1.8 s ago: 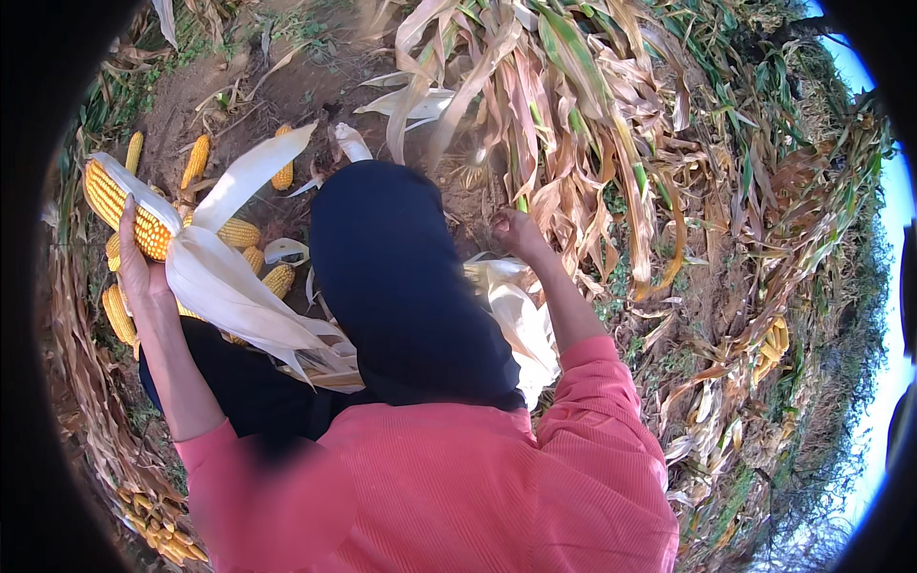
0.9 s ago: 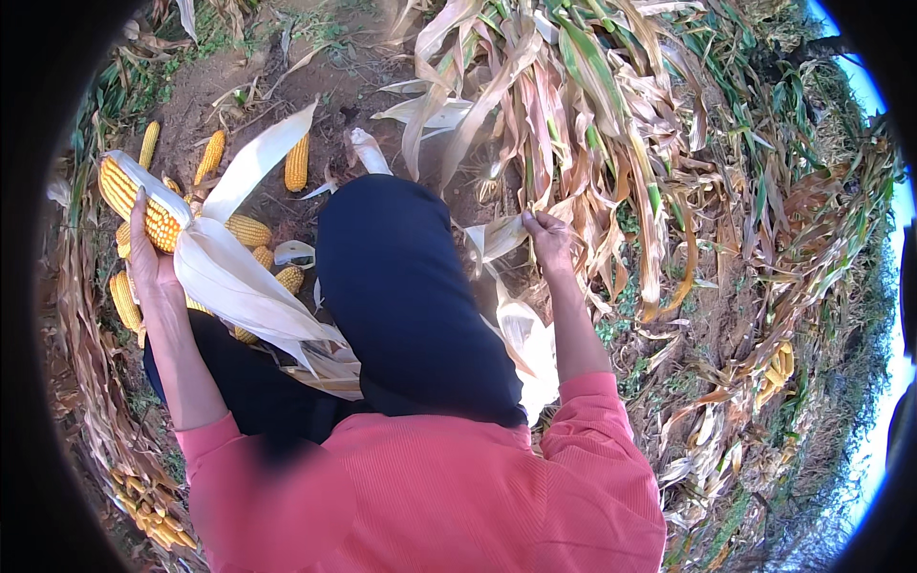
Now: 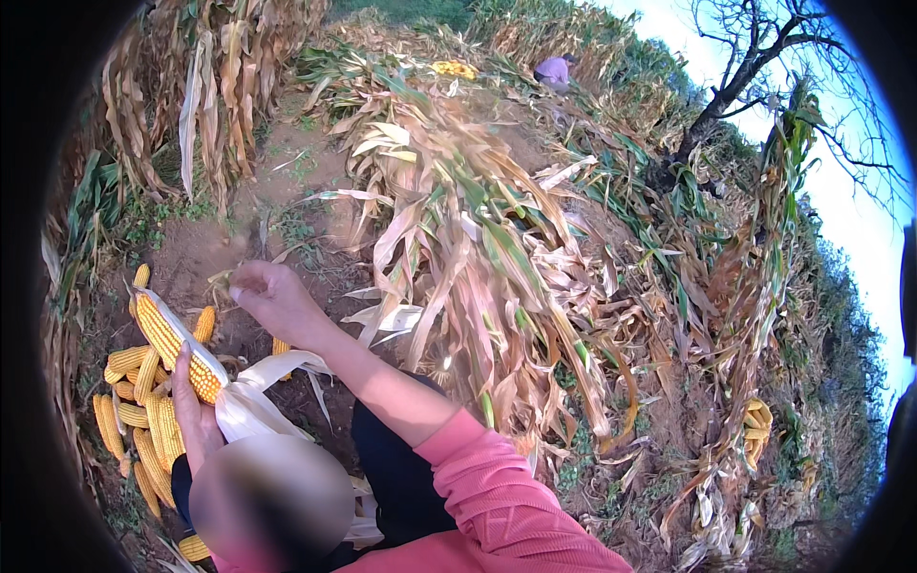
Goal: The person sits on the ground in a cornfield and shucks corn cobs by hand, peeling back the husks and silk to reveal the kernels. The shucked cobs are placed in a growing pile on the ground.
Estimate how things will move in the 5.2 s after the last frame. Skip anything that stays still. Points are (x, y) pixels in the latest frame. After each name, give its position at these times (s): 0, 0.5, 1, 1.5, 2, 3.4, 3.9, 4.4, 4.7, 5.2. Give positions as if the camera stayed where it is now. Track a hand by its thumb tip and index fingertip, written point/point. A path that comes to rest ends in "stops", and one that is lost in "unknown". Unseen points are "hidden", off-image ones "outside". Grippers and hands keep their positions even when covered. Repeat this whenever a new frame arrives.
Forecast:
large corn cob: (178, 348) (182, 348) (206, 340) (213, 340) (221, 336) (265, 342) (253, 343) (215, 338) (221, 346) (141, 370)
large bunch of white husks: (255, 408) (278, 447) (290, 461) (291, 464) (278, 431) (279, 470) (281, 475) (279, 445) (266, 418) (205, 330)
left hand: (182, 349)/(190, 345) (186, 350)/(192, 343) (218, 353)/(214, 340) (228, 357)/(218, 339) (236, 358)/(225, 338) (283, 390)/(270, 345) (264, 373)/(258, 337) (200, 371)/(234, 337) (230, 352)/(236, 332) (138, 359)/(133, 346)
right hand: (237, 296)/(237, 289) (213, 321)/(215, 321) (220, 311)/(223, 313) (224, 306)/(225, 308) (228, 303)/(229, 300) (282, 249)/(266, 256) (269, 272)/(264, 272) (274, 268)/(264, 270) (272, 271)/(261, 271) (400, 236)/(392, 235)

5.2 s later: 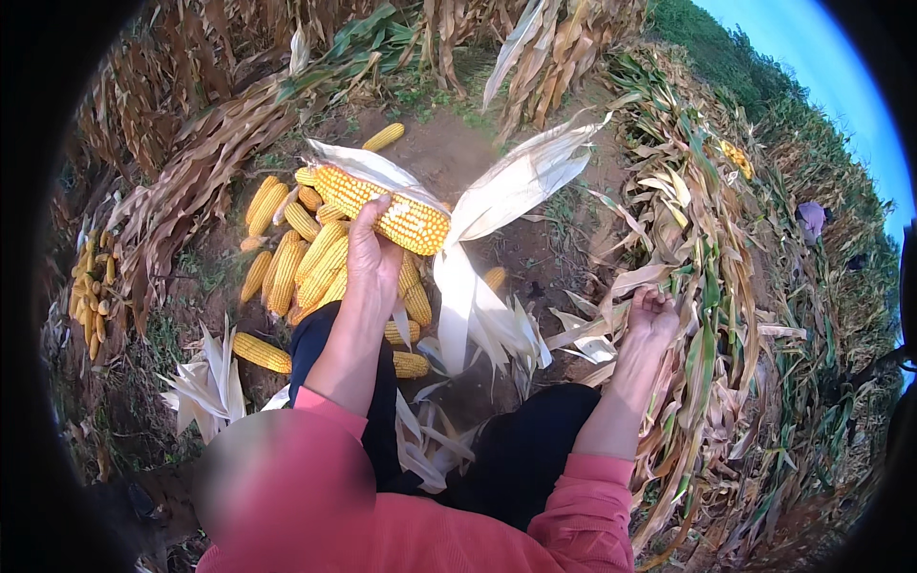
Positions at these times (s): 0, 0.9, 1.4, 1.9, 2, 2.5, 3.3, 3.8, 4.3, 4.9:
large corn cob: (381, 209) (500, 278) (427, 228) (500, 291) (509, 305) (498, 304) (477, 328) (470, 303) (474, 286) (473, 290)
large bunch of white husks: (480, 236) (514, 353) (533, 294) (468, 223) (470, 234) (496, 212) (445, 199) (478, 214) (494, 211) (487, 210)
left hand: (390, 200)/(388, 185) (511, 315)/(517, 267) (451, 247)/(442, 203) (504, 299)/(517, 267) (505, 313)/(530, 291) (510, 283)/(503, 252) (455, 231)/(467, 221) (501, 287)/(500, 248) (502, 277)/(495, 239) (504, 281)/(496, 242)
right hand: (668, 296)/(665, 291) (567, 240)/(554, 240) (628, 263)/(624, 263) (534, 257)/(499, 268) (529, 266)/(498, 266) (509, 266)/(502, 249) (465, 313)/(474, 280) (502, 291)/(510, 260) (551, 261)/(546, 253) (515, 251)/(520, 237)

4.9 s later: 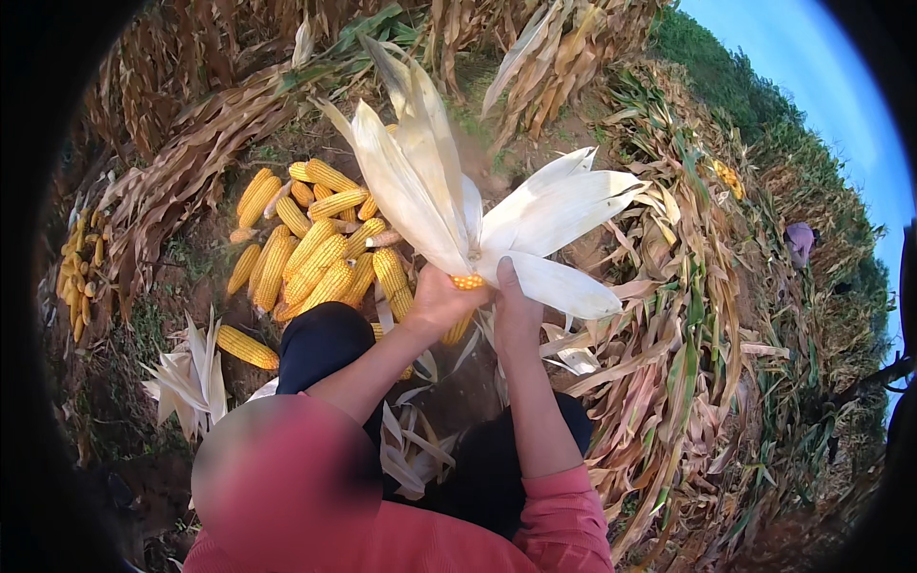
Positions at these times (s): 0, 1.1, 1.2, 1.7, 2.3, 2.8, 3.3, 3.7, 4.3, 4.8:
large corn cob: (461, 298) (484, 332) (485, 332) (481, 346) (481, 337) (478, 346) (483, 348) (481, 347) (468, 349) (496, 350)
large bunch of white husks: (480, 218) (544, 215) (547, 217) (558, 211) (563, 214) (544, 220) (557, 234) (567, 245) (580, 249) (609, 275)
left hand: (493, 290)/(487, 250) (512, 328)/(517, 288) (510, 328)/(519, 288) (502, 307)/(518, 299) (511, 297)/(507, 276) (507, 289)/(515, 296) (494, 282)/(518, 303) (482, 269)/(518, 306) (502, 299)/(511, 316) (522, 322)/(525, 304)
right hand: (506, 261)/(510, 247) (565, 244)/(557, 233) (570, 245)/(559, 235) (533, 242)/(537, 227) (536, 237)/(531, 237) (554, 235)/(535, 243) (552, 261)/(552, 254) (576, 254)/(562, 247) (553, 246)/(528, 241) (586, 258)/(580, 263)

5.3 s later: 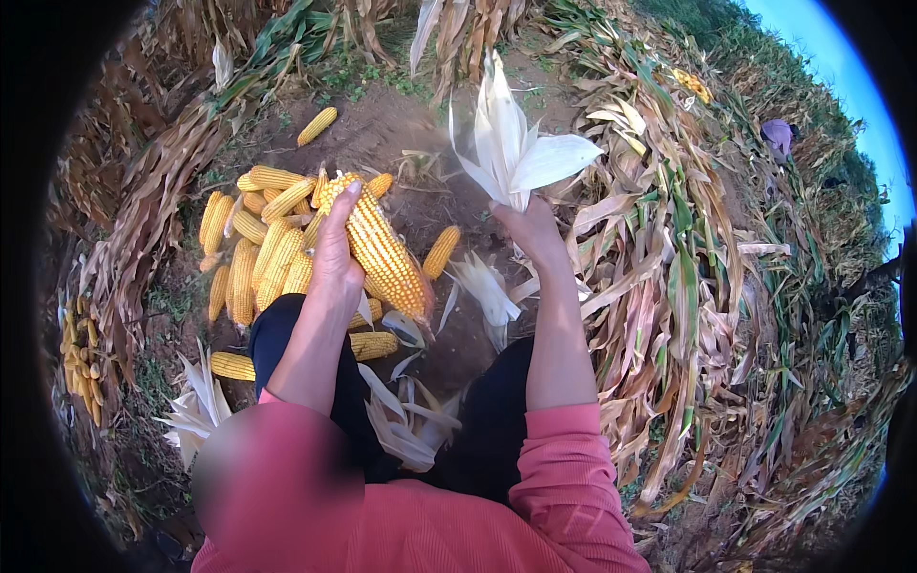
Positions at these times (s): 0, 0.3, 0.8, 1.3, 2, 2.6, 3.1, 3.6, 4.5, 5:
large corn cob: (375, 246) (364, 237) (324, 213) (261, 256) (273, 254) (284, 275) (293, 292) stops
large bunch of white husks: (513, 150) (496, 189) (502, 206) (422, 352) (360, 409) (366, 409) (366, 409) (366, 409) hidden hidden
bare yellow corn cob: hidden hidden hidden hidden hidden (401, 282) (434, 232) stops
left hand: (351, 184)/(363, 190) (330, 179)/(337, 176) (273, 172)/(278, 170) (181, 198)/(203, 190) (187, 224)/(196, 207) (253, 219)/(271, 198) (185, 263)/(210, 229) (149, 327)/(161, 292) (133, 318)/(143, 289) (163, 316)/(169, 293)
right hand: (502, 206)/(505, 207) (508, 242)/(530, 229) (521, 252)/(539, 242) (441, 392)/(451, 375) (387, 411)/(385, 399) (394, 326)/(397, 326) (354, 301)/(360, 274) (358, 269)/(357, 263) (357, 474)/(352, 468) (428, 302)/(434, 298)

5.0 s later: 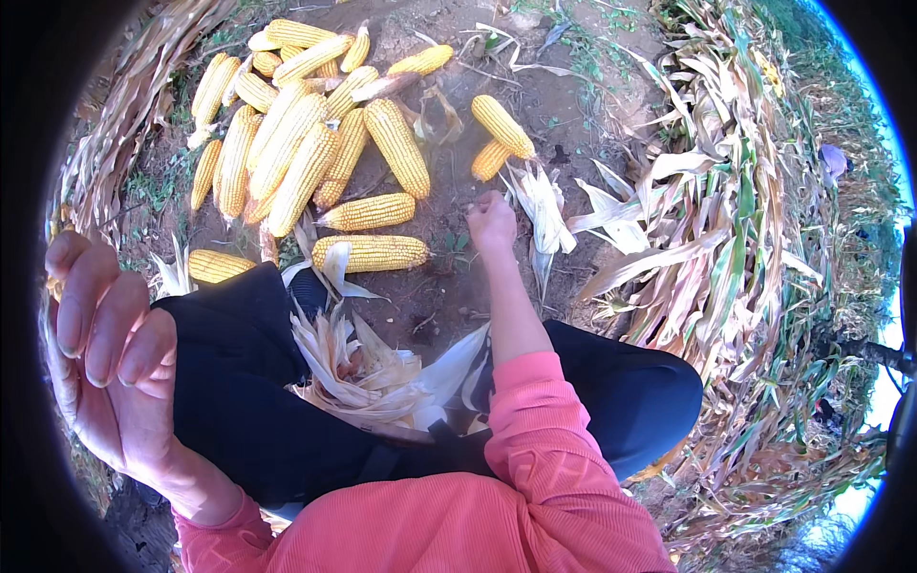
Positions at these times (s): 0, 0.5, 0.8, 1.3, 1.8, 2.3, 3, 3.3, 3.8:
short ear of corn: (542, 208) (534, 220) (502, 171) (510, 65) (522, 41) (511, 47) (523, 65) (523, 82) (507, 93)
left hand: (58, 309)/(62, 255) (129, 224)/(164, 169) (308, 89)/(342, 72) outside outside outside outside/(525, 5) (526, 16)/(529, 25) (513, 22)/(513, 24)
right hand: (473, 209)/(481, 206) (516, 227)/(539, 225) (487, 192)/(498, 176) (474, 139)/(517, 80) (504, 86)/(498, 50) (512, 104)/(497, 78) (541, 126)/(507, 80) (535, 144)/(520, 96) (509, 155)/(511, 92)

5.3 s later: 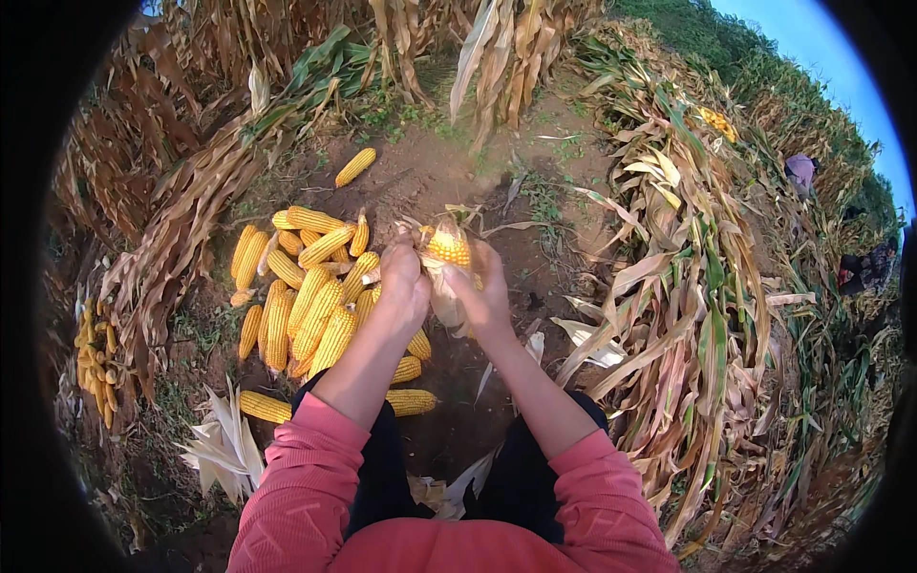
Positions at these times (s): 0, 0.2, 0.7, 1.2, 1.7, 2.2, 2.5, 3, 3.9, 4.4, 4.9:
short ear of corn: (449, 265) (464, 277) (471, 286) (571, 266) (539, 277) (493, 247) (463, 227) (466, 239) (340, 254) (340, 291) (353, 279)
small bunch of pale husks: hidden hidden hidden (502, 287) (496, 310) (475, 320) (481, 297) (470, 350) (531, 349) (416, 389) hidden
left hand: (406, 230)/(422, 227) (415, 238)/(430, 235) (427, 239)/(442, 240) (475, 250)/(476, 275) (497, 284)/(486, 255) (503, 269)/(496, 243) (469, 231)/(469, 219) (481, 234)/(475, 222) (348, 270)/(321, 242) (336, 311)/(329, 277) (339, 292)/(343, 268)
right hand: (450, 271)/(475, 243) (466, 261)/(466, 248) (478, 246)/(466, 249) (619, 252)/(593, 239) (585, 224)/(555, 229) (509, 245)/(514, 232) (553, 240)/(546, 240) (450, 309)/(449, 277) (524, 360)/(538, 333) (428, 416)/(420, 406) (587, 493)/(604, 479)

